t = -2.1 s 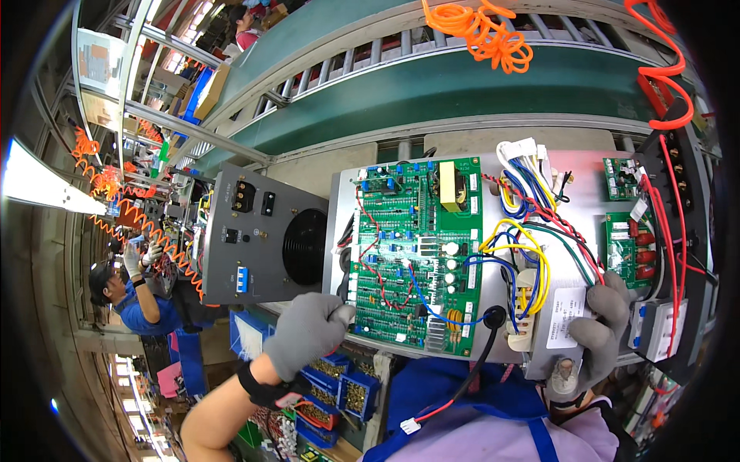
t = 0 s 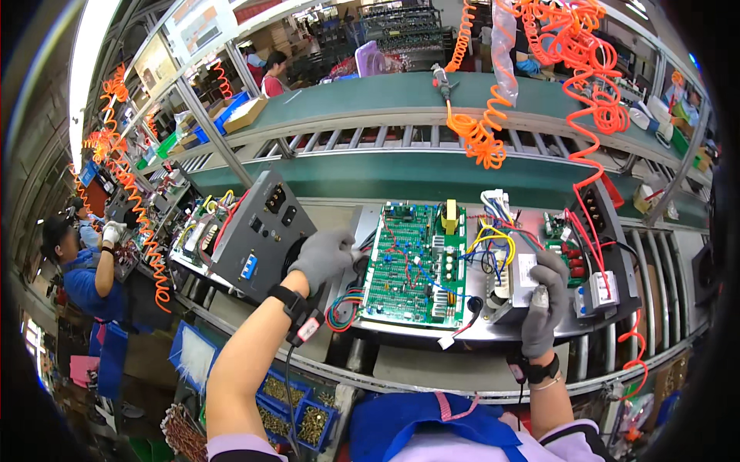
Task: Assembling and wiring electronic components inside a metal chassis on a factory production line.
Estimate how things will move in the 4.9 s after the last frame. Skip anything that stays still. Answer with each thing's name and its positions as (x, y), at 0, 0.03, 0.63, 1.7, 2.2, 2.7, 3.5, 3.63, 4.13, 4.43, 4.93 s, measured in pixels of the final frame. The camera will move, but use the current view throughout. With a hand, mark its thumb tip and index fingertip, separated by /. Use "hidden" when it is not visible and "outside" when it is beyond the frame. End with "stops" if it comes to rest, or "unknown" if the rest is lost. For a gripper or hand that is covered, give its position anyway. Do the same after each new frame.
short red-black lead with white plug: (363, 245) (364, 244) (367, 210) (371, 211) (377, 210) (384, 212) (378, 209) (372, 216) (377, 217) (377, 215) (382, 209)
thin red and blue twisted wire: (410, 266) (410, 266) (410, 266) hidden hidden hidden (520, 269) (520, 267) (521, 266) stops
left hand: (359, 253)/(350, 244) (359, 256)/(350, 246) (353, 194)/(358, 197) (363, 212)/(379, 207) (377, 205)/(383, 199) (390, 198)/(396, 198) (374, 203)/(380, 207) (380, 203)/(378, 203) (387, 209)/(387, 212) stops
right hand: (538, 287)/(536, 273) (537, 289)/(535, 274) (540, 301)/(539, 293) (449, 292)/(442, 254) (411, 276)/(432, 262) (518, 279)/(508, 244) (504, 307)/(511, 294) (504, 304)/(514, 295) (512, 294)/(524, 294) stops

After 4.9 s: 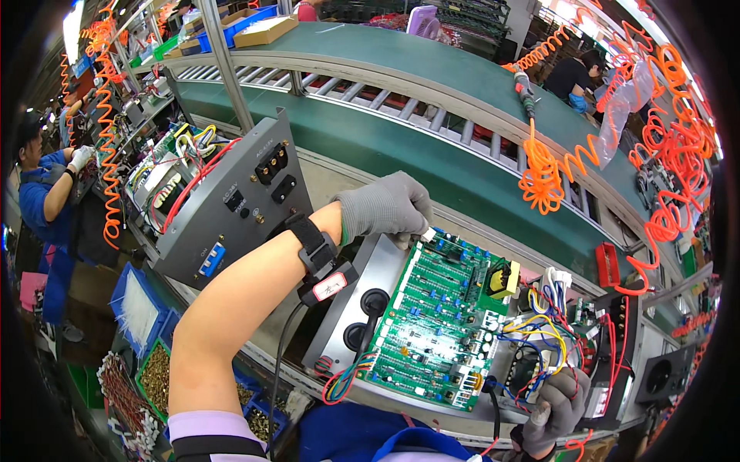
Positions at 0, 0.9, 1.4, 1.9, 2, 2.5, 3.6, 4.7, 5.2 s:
short red-black lead with white plug: (423, 237) (413, 238) (401, 240) (408, 218) (407, 226) (327, 206) stops
thin red and blue twisted wire: (561, 370) (560, 371) (552, 372) (546, 346) (562, 355) (519, 390) (545, 407) (465, 387) (465, 387)
black-sleeved cable with white plug: (496, 418) (496, 418) (496, 418) (496, 418) (496, 418) (485, 423) (445, 403) (520, 378) (481, 403)
left hand: (423, 228)/(421, 229) (416, 228)/(407, 233) (411, 234)/(406, 231) (408, 217)/(405, 206) (413, 231)/(409, 207) outside/(471, 427) (396, 415)/(404, 400) (474, 382)/(497, 353) (502, 308)/(502, 283)
right hand: (540, 403)/(544, 394) (538, 402)/(541, 396) (536, 403)/(539, 398) (530, 395)/(544, 384) (538, 408)/(553, 397) outside unknown

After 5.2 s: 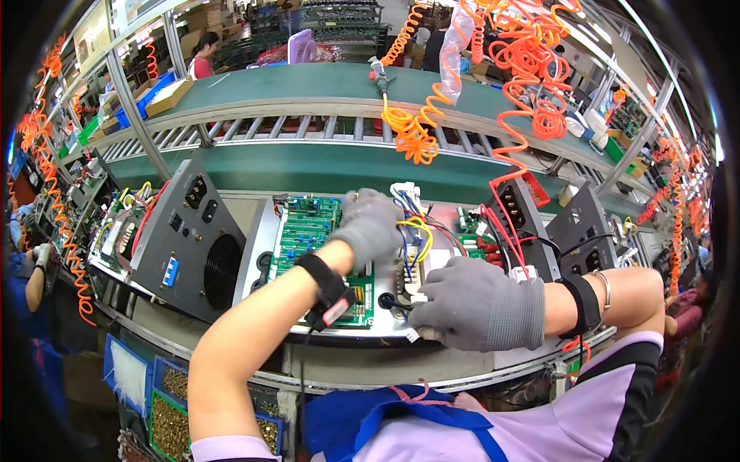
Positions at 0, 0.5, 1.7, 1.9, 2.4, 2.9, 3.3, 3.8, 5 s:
black-sleeved cable with white plug: (400, 305) (349, 287) (344, 266) (345, 263) (331, 265) (331, 265) (331, 265) (331, 265) hidden
long red-black twisted wire: hidden hidden hidden hidden (330, 224) (341, 175) (325, 126) (383, 166) (353, 241)
left hand: (401, 237)/(395, 220) (365, 214)/(359, 175) (286, 324)/(265, 303) (287, 326)/(265, 305) (286, 322)/(264, 301) (278, 321)/(251, 305) (390, 303)/(360, 269) (289, 265)/(279, 255) (338, 263)/(329, 242)
right hand: (434, 331)/(424, 322) (335, 269)/(324, 262) (342, 230)/(344, 222) (340, 236)/(342, 227) (326, 224)/(329, 217) (350, 108)/(277, 55) outside (449, 108)/(432, 88) (342, 244)/(337, 248)

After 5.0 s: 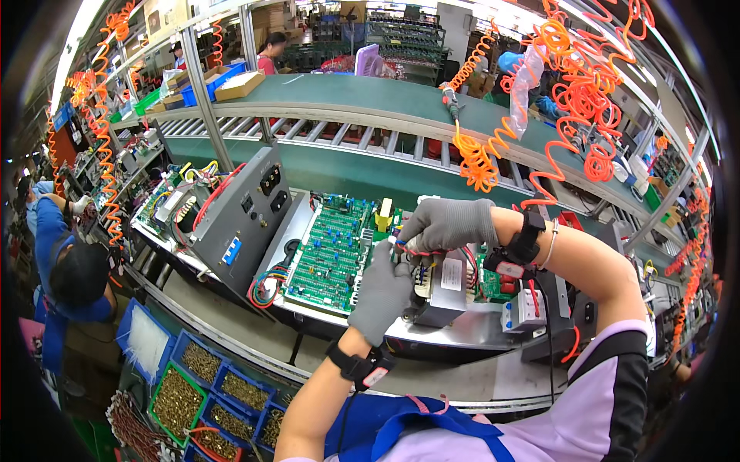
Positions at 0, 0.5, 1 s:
long red-black twisted wire: (416, 251) (399, 244) (394, 246)
left hand: (401, 269)/(394, 248) (384, 252)/(395, 257) (378, 262)/(393, 259)

